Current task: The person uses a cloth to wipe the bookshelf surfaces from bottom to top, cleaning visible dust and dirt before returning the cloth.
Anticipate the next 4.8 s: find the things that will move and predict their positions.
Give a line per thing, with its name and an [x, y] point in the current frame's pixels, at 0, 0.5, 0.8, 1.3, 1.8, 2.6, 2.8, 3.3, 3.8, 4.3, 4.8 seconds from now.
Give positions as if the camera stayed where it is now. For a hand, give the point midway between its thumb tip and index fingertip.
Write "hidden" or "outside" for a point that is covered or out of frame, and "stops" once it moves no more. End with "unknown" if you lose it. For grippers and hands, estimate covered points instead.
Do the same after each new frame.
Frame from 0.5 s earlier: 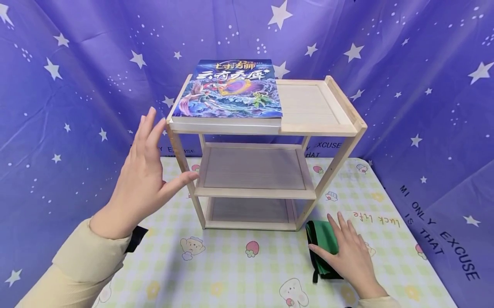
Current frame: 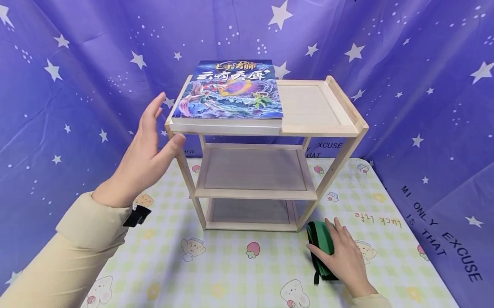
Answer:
green cloth with black trim: [323, 246] [323, 246] [323, 246] [323, 246] [320, 244] [319, 244] [319, 243] [322, 246] [318, 252] [308, 252] [298, 250]
left hand: [180, 110] [179, 88] [183, 87] [195, 83] [199, 85] [200, 86] [199, 86] stops
right hand: [324, 233] [321, 234] [320, 234] [321, 234] [321, 237] [322, 239] [323, 239] [326, 240] [325, 244] [314, 243] [303, 241]

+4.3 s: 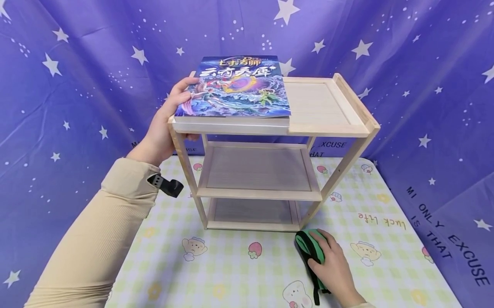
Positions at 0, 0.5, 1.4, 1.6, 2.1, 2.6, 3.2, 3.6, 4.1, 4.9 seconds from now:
green cloth with black trim: [313, 254] [302, 252] [292, 239] [288, 235] [282, 222] [279, 218] [277, 217] [275, 217] [274, 217] [266, 217]
right hand: [318, 244] [306, 242] [296, 232] [293, 229] [287, 217] [284, 212] [280, 211] [277, 210] [277, 211] [267, 212]

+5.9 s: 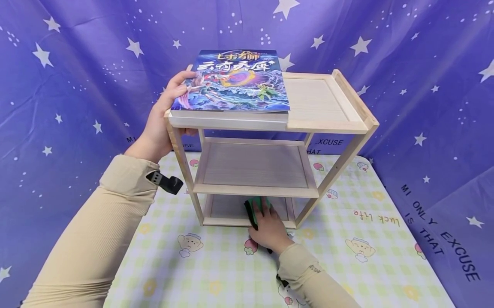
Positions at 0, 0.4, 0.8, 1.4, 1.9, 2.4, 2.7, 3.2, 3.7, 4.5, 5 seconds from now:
green cloth with black trim: [256, 215] [257, 215] [255, 215] [250, 216] [251, 218] [248, 219] [245, 218] [235, 219] [224, 218] [220, 217] [220, 217]
right hand: [260, 215] [261, 217] [260, 217] [254, 217] [257, 213] [256, 216] [250, 217] [238, 216] [228, 215] [221, 218] [218, 217]

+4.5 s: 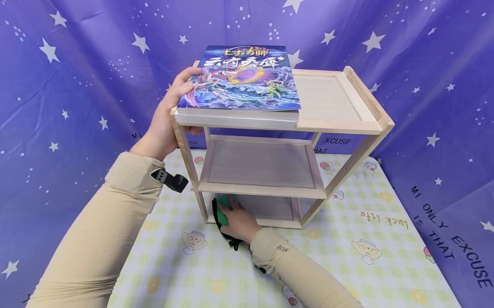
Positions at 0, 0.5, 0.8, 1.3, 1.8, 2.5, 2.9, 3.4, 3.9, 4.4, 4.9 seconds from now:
green cloth with black trim: [225, 216] [224, 215] [224, 213] [224, 213] [224, 213] [227, 212] [234, 213] [241, 213] [247, 213] [254, 214] [260, 214]
right hand: [226, 216] [223, 216] [225, 216] [225, 219] [226, 219] [234, 219] [239, 219] [247, 220] [253, 220] [261, 220] [265, 219]

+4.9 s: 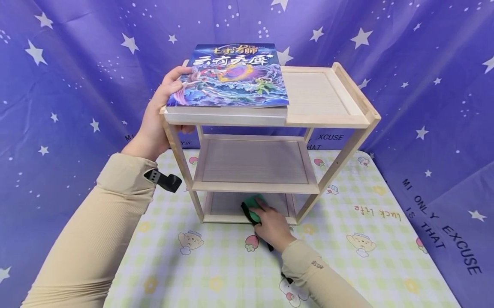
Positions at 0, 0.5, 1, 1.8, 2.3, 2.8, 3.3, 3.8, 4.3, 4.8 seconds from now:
green cloth with black trim: [255, 211] [260, 212] [264, 210] [276, 209] [281, 207] [282, 206] [282, 207] [280, 206] [274, 207] [268, 208]
right hand: [261, 217] [266, 216] [270, 214] [280, 209] [284, 204] [283, 204] [282, 204] [281, 205] [276, 207] [271, 208]

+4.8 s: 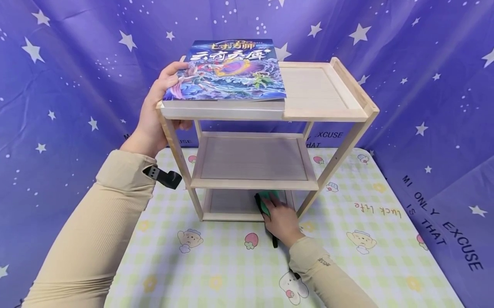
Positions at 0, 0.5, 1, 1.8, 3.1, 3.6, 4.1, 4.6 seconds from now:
green cloth with black trim: [267, 205] [261, 205] [257, 205] [245, 206] [227, 206] [222, 206] stops
right hand: [270, 206] [264, 207] [259, 208] [247, 209] [230, 212] [223, 212] stops

